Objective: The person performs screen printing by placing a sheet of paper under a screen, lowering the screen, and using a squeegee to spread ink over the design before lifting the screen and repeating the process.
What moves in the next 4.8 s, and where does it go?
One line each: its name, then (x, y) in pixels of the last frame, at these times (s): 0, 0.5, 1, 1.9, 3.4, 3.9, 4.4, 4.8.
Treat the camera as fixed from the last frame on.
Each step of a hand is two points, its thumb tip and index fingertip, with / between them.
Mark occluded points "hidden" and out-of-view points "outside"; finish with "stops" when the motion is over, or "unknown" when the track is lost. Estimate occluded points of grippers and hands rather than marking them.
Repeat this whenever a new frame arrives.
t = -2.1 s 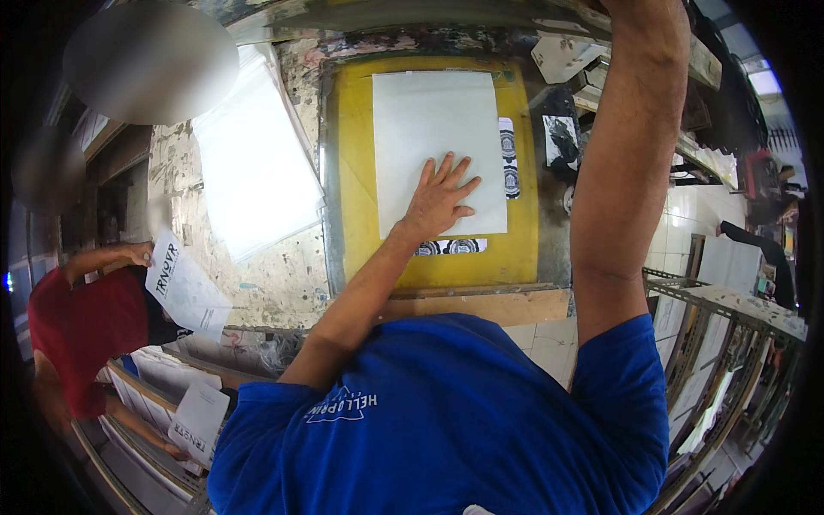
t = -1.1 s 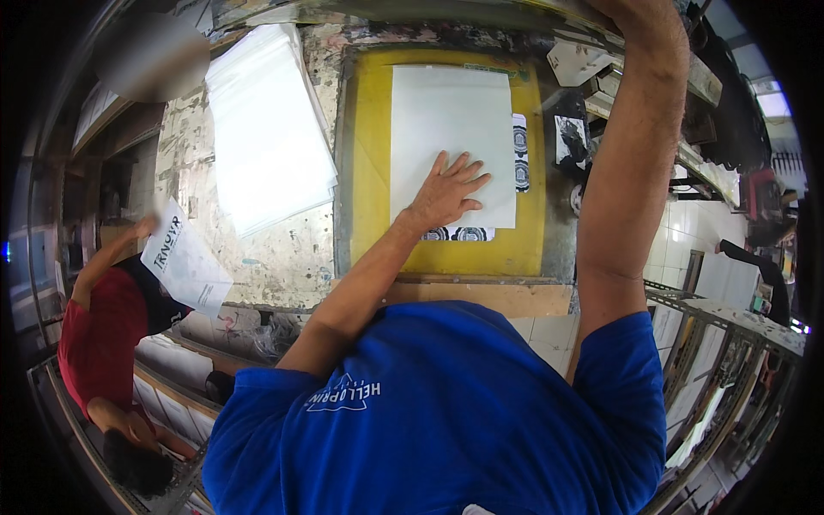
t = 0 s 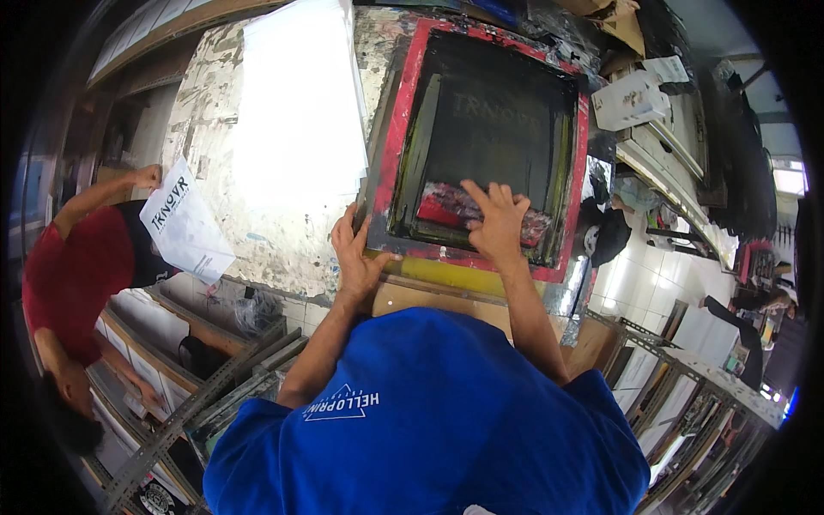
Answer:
red-framed printing screen: (487, 148) (482, 150) (482, 147) (512, 119) outside outside (527, 1) outside
ink-stained red squeegee: (482, 214) (502, 97) (512, 50) (547, 98) outside outside outside outside
white sheet: hidden hidden hidden (508, 211) (496, 155) (295, 164) (146, 281) (146, 281)
left hand: (397, 257)/(371, 215) (399, 264)/(371, 221) (401, 267)/(370, 221) (379, 138)/(305, 100) (406, 75)/(406, 72) (206, 176)/(205, 175) (336, 149)/(322, 142) (364, 146)/(359, 146)
right hand: (475, 224)/(466, 183) (498, 103)/(490, 67) (504, 56)/(497, 30) (583, 148)/(573, 71) (644, 2)/outside (638, 6)/outside (637, 5)/outside (630, 2)/outside

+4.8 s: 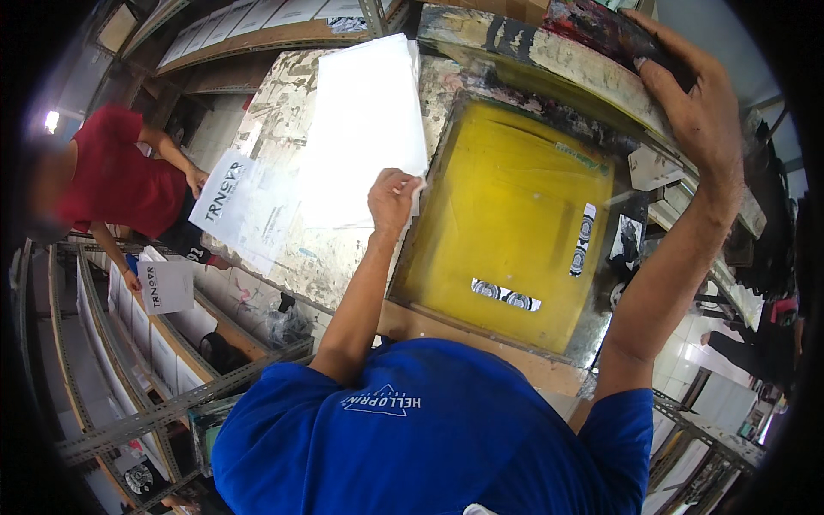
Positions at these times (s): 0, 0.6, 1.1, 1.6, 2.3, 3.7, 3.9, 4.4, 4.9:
red-framed printing screen: (566, 64) (619, 107) (659, 155) (668, 183) (528, 204) (527, 204) (527, 202) (560, 172) (582, 164)
ink-stained red squeegee: (608, 36) hidden hidden hidden (515, 276) (553, 109) (557, 109) stops
white sheet: (364, 135) (513, 194) (529, 217) (538, 223) (538, 223) (538, 223) (538, 223) (538, 223) (527, 225)
left hand: (421, 186)/(415, 186) (517, 256)/(527, 215) (525, 283)/(543, 245) (533, 260)/(530, 200) (436, 294)/(417, 246) (436, 304)/(412, 258) (437, 300)/(410, 254) (437, 181)/(400, 138) (471, 235)/(461, 221)
right hand: (642, 68)/(626, 15) (646, 61)/(628, 30) (643, 55)/(632, 38) (637, 101)/(628, 57) (507, 284)/(501, 243) (543, 107)/(546, 74) (555, 129)/(561, 86) (611, 254)/(619, 187) (636, 231)/(647, 164)

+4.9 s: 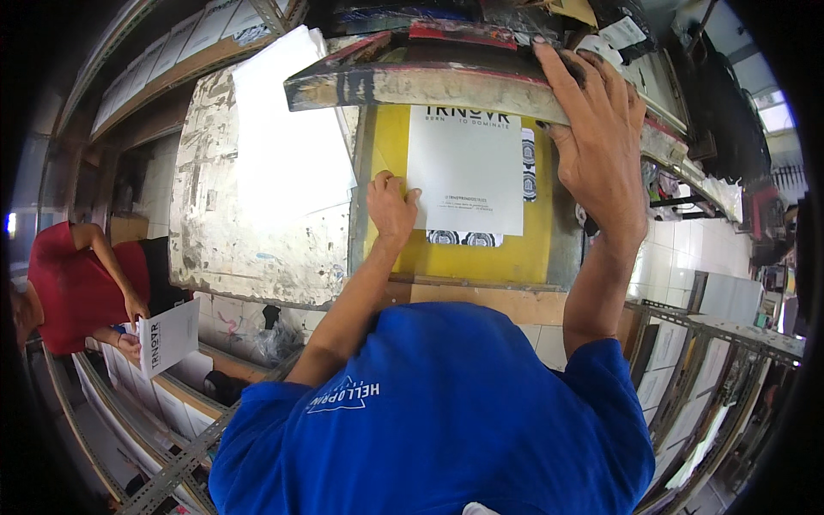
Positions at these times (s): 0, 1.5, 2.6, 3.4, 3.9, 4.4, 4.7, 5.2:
red-framed printing screen: (476, 71) (455, 86) (464, 154) stops
white sheet: (466, 165) (273, 190) (156, 237) stops
small black ink scraper: hidden hidden (577, 154) (449, 200) (461, 197) (550, 179) (590, 133) (542, 137)
left hand: (415, 192)/(401, 182) (216, 210)/(200, 196) (390, 261)/(353, 221) (399, 257)/(360, 218) (401, 257)/(359, 218) (393, 259)/(356, 219) stops
right hand: (562, 121)/(541, 45) (564, 162)/(543, 85) (584, 162)/(579, 152) (448, 207)/(445, 197) (459, 201)/(460, 189) (555, 180)/(557, 171) (594, 138)/(600, 134) (550, 142)/(553, 133)

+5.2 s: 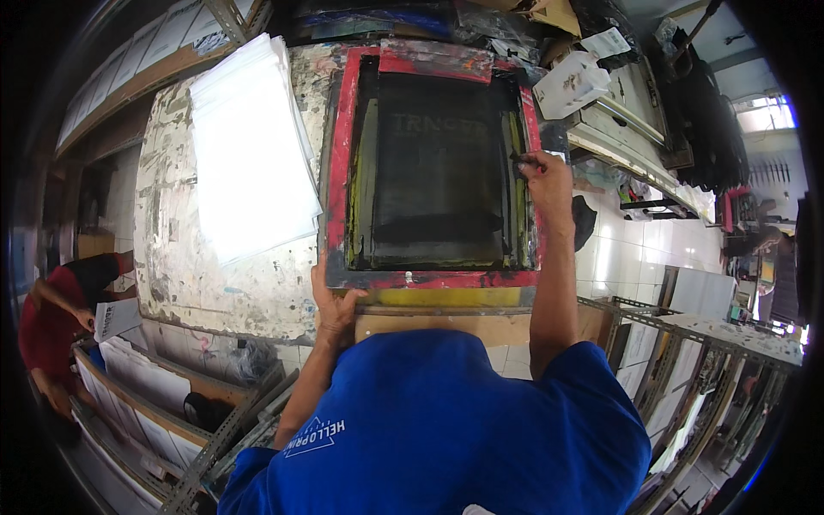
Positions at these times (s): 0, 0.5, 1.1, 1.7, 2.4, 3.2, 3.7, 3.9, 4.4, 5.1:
small black ink scraper: (518, 158) (568, 144) (494, 173) (492, 132) (405, 121) (472, 139) (429, 153) (485, 157) (487, 174) (425, 214)
right hand: (526, 163)/(529, 154) (565, 149)/(569, 138) (498, 185)/(496, 164) (482, 141)/(481, 132) (407, 135)/(407, 125) (466, 147)/(465, 135) (436, 163)/(431, 150) (477, 160)/(477, 151) (474, 184)/(474, 173) (436, 217)/(432, 208)

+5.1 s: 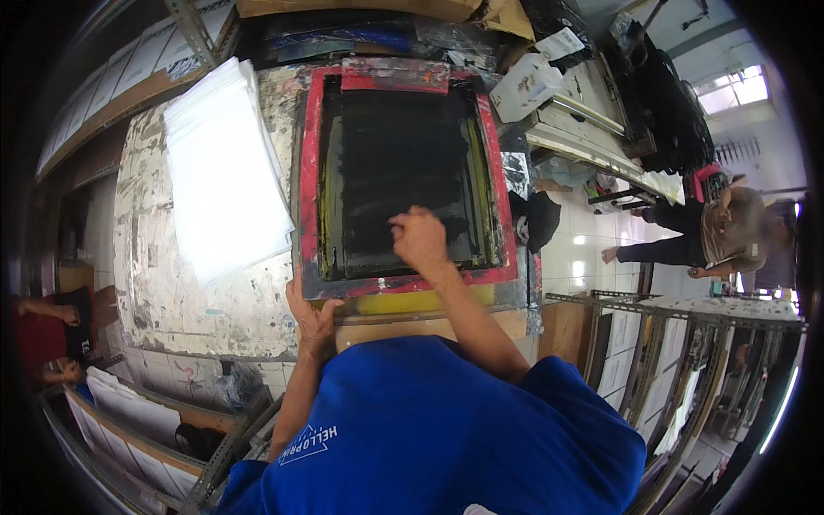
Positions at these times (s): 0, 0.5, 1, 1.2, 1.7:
red-framed printing screen: (403, 178) (407, 183) (409, 182) (416, 178) (432, 154)
small black ink scraper: (394, 224) (523, 155) hidden hidden hidden
black rag: (538, 219) (538, 219) (543, 212) (546, 212) (587, 242)
left hand: (345, 299)/(297, 265) (341, 298)/(297, 264) (338, 297)/(287, 260) (333, 289)/(278, 250) (298, 233)/(255, 199)
right hand: (405, 226)/(401, 218) (530, 164)/(529, 152) (528, 218)/(550, 200) (537, 215)/(548, 202) (604, 234)/(590, 218)

